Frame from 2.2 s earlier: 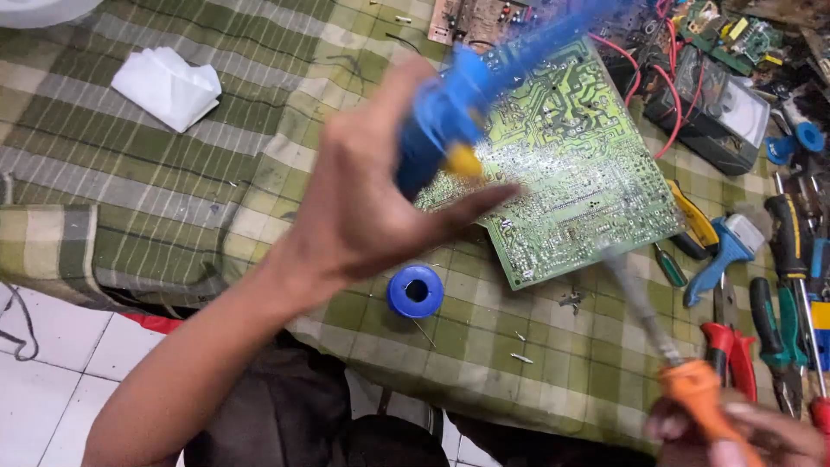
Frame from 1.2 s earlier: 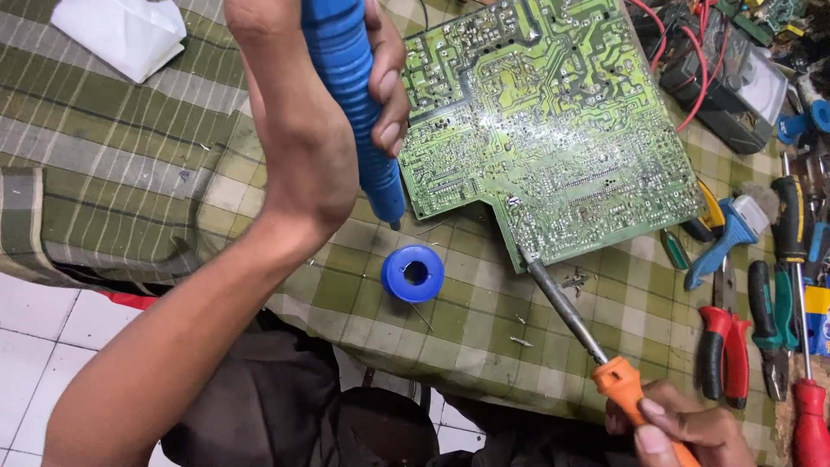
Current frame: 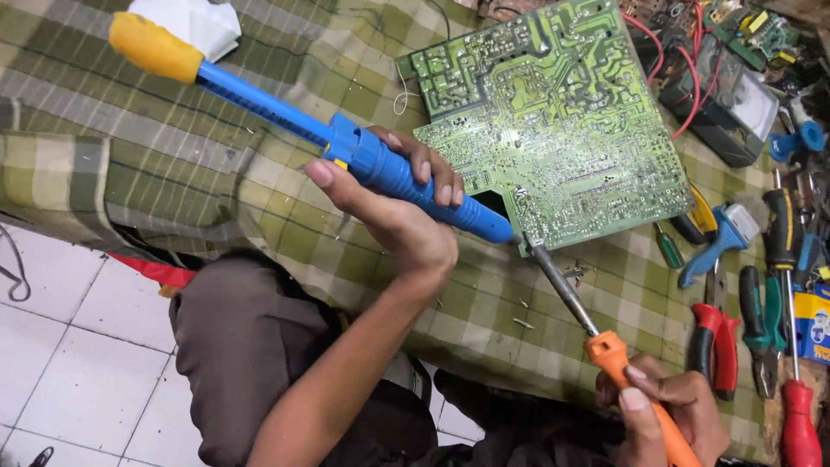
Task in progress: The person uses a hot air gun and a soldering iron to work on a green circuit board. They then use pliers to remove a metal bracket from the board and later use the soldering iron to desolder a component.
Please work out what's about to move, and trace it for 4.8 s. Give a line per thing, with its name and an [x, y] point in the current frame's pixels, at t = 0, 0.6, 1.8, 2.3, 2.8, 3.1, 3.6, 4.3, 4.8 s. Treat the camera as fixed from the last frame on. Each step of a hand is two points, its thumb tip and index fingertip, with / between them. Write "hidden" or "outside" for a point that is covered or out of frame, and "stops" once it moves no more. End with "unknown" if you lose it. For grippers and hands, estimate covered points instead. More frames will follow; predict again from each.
blue desoldering pump with yellow cap: [363, 156] [356, 151] [661, 186] [514, 365] [520, 410] [522, 375] [515, 388] [462, 53] [399, 31]
orange-handled soldering iron: [607, 350] [607, 352] outside [762, 374] [659, 376] [753, 385] [634, 367] [629, 375] [617, 357]
left hand: [317, 175]/[403, 150] [314, 169]/[396, 146] [652, 167]/[658, 135] [509, 324]/[491, 340] [524, 375]/[503, 394] [545, 345]/[523, 368] [538, 365]/[513, 387] [513, 93]/[473, 78] [394, 10]/[409, 23]
right hand: [630, 385]/[632, 396] [630, 394]/[643, 396] outside/[809, 419] [803, 459]/[762, 435] [663, 448]/[621, 413] [739, 418]/[695, 410] [647, 412]/[629, 428] [616, 372]/[613, 375] [648, 412]/[662, 398]

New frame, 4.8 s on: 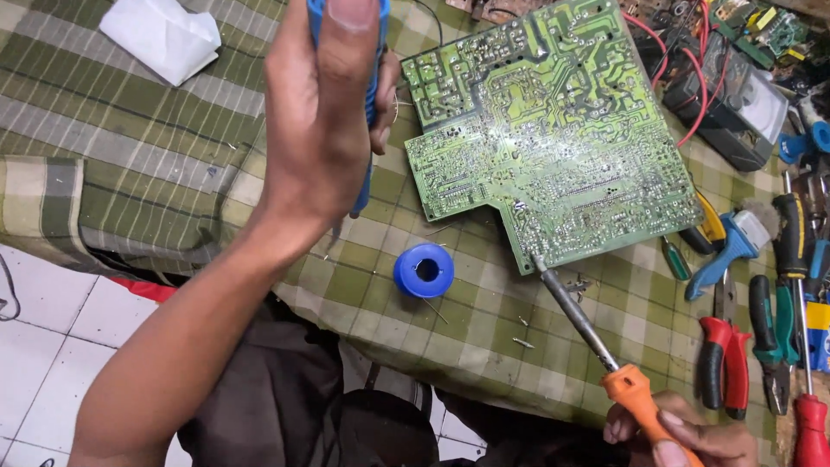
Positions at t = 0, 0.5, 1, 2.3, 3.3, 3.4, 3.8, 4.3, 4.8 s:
blue desoldering pump with yellow cap: [370, 52] [366, 74] [347, 73] [372, 171] [400, 128] [399, 127] [399, 102] [422, 2] [331, 97]
orange-handled soldering iron: [626, 385] [616, 385] [612, 384] [611, 399] [610, 391] [609, 393] [658, 404] outside outside
left hand: [356, 33]/[384, 39] [340, 27]/[372, 52] [302, 43]/[359, 53] [324, 203]/[429, 174] [344, 137]/[438, 139] [350, 138]/[442, 142] [349, 107]/[445, 117] [483, 6]/outside [335, 33]/[344, 72]
right hand: [662, 448]/[677, 433] [650, 437]/[657, 428] [642, 441]/[628, 409] [639, 447]/outside [642, 446]/[653, 440] [639, 452]/[650, 440] outside/[712, 455] outside outside

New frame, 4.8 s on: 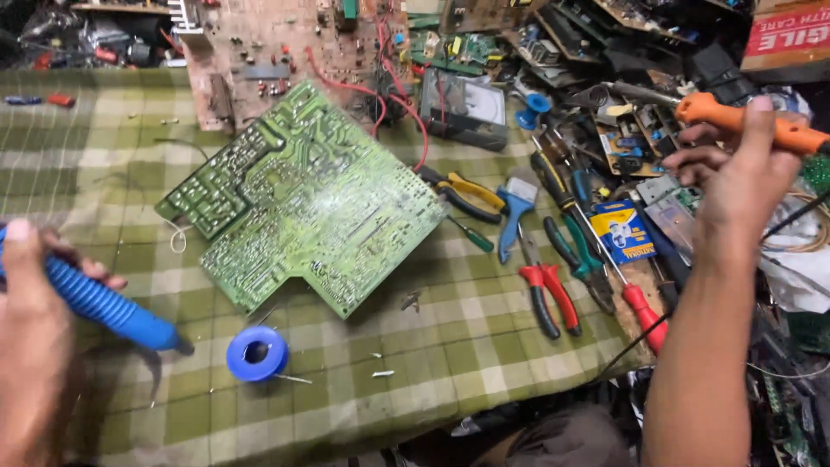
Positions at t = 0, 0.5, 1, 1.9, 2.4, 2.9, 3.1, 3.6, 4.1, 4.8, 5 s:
blue desoldering pump with yellow cap: [52, 272] outside [155, 291] [263, 453] [305, 447] [89, 342] outside outside outside outside outside
orange-handled soldering iron: [700, 110] [566, 156] [511, 195] [380, 289] [370, 314] [484, 253] [407, 324] [419, 331] [409, 328] [402, 334] [406, 337]
left hand: [20, 225]/[61, 246] outside [187, 295]/[138, 286] [234, 413]/[226, 450] [291, 414]/[288, 442] [103, 389]/[131, 345] outside/[21, 318] outside outside outside outside
right hand: [759, 106]/[708, 123] [582, 197]/[563, 183] [605, 271]/[570, 239] [458, 365]/[445, 324] [439, 377]/[421, 356] [546, 293]/[524, 287] [475, 331]/[477, 315] [464, 330]/[475, 366] [468, 327]/[471, 322] [462, 328]/[478, 326] [466, 327]/[481, 328]

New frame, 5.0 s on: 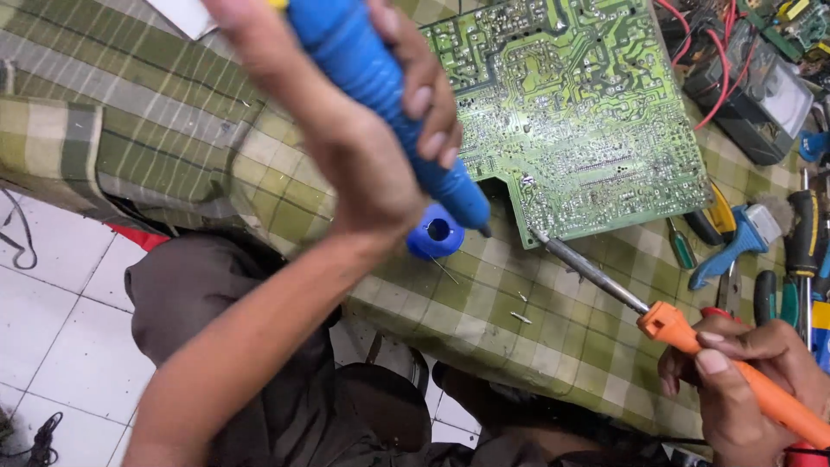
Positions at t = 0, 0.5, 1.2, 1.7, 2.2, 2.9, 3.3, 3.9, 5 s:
blue desoldering pump with yellow cap: [337, 36] [428, 60] [445, 61] [458, 39] [380, 49] [348, 31] [407, 46] [355, 57] [338, 76]
orange-handled soldering iron: [663, 322] [661, 325] [661, 325] outside outside outside outside outside outside
green circuit board: [558, 112] [558, 112] [558, 112] [558, 112] [558, 112] [558, 112] [558, 112] [564, 117] [666, 84]
left hand: [251, 38]/[408, 60] [368, 49]/[465, 77] [395, 55]/[481, 89] outside [399, 70]/[364, 26] [369, 56]/[329, 17] [411, 84]/[400, 5] [360, 96]/[339, 44] [544, 117]/[491, 118]
right hand: [705, 347]/[717, 358] [702, 357]/[713, 350] [705, 359]/[712, 341] outside/[801, 343] unknown

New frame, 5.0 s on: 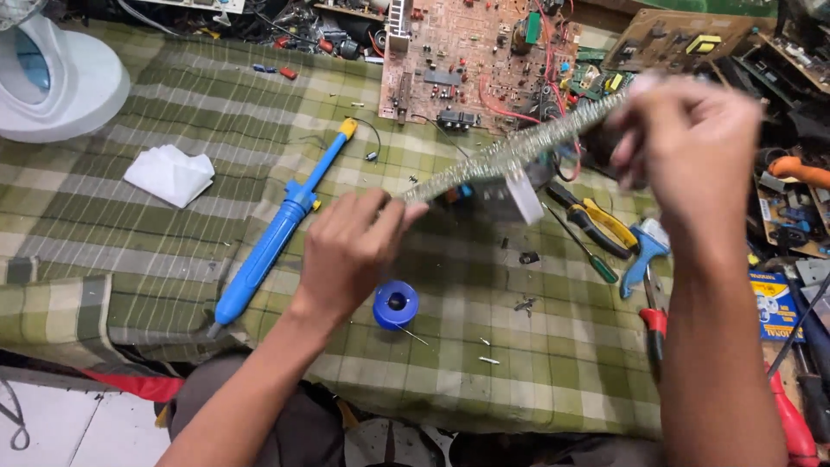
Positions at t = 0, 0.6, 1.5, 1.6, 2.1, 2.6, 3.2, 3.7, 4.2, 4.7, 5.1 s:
green circuit board: [512, 162] [485, 119] [501, 125] [503, 126] [515, 125] [519, 128] [521, 132] [528, 138] [534, 141] [530, 137] [539, 139]
yellow and black pliers: [594, 223] [594, 223] [783, 194] [760, 188] [557, 243] [554, 229] [563, 237] [588, 243] [593, 248] [546, 265] [581, 254]
left hand: [423, 206]/[392, 214] [408, 140]/[391, 159] [404, 163]/[388, 176] [406, 162]/[386, 177] [414, 166]/[394, 177] [418, 175]/[395, 182] [407, 183]/[405, 178] [405, 189]/[409, 194] [421, 206]/[415, 211] [417, 197]/[404, 207] [425, 187]/[417, 154]
right hand: [632, 84]/[609, 124] [651, 279]/[661, 247] [791, 204]/[783, 190] [768, 209]/[749, 211] [584, 276]/[566, 288] [571, 265]/[555, 284] [562, 263]/[548, 269] [589, 268]/[572, 272] [597, 276]/[573, 272] [545, 286]/[520, 282] [583, 280]/[554, 269]

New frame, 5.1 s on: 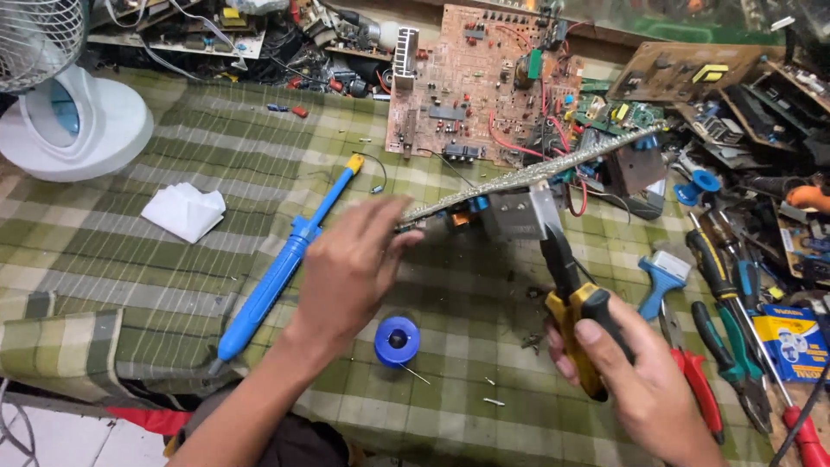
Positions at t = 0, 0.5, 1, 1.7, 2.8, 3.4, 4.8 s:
green circuit board: [534, 182] [523, 215] [555, 198] [628, 160] [476, 178] [505, 182] [438, 161]
yellow and black pliers: [577, 301] [554, 342] [582, 360] [529, 350] [440, 336] [487, 320] [468, 305]
left hand: [416, 234]/[408, 201] [678, 228]/[631, 126] [666, 164]/[691, 158] [671, 151]/[654, 48] [505, 207]/[465, 123] [485, 205]/[441, 134] [420, 149]/[394, 120]
right hand: [579, 328]/[552, 314] [554, 370]/[546, 320] [582, 396]/[585, 330] [532, 380]/[538, 381] [459, 342]/[439, 330] [498, 328]/[506, 346] [460, 321]/[480, 344]

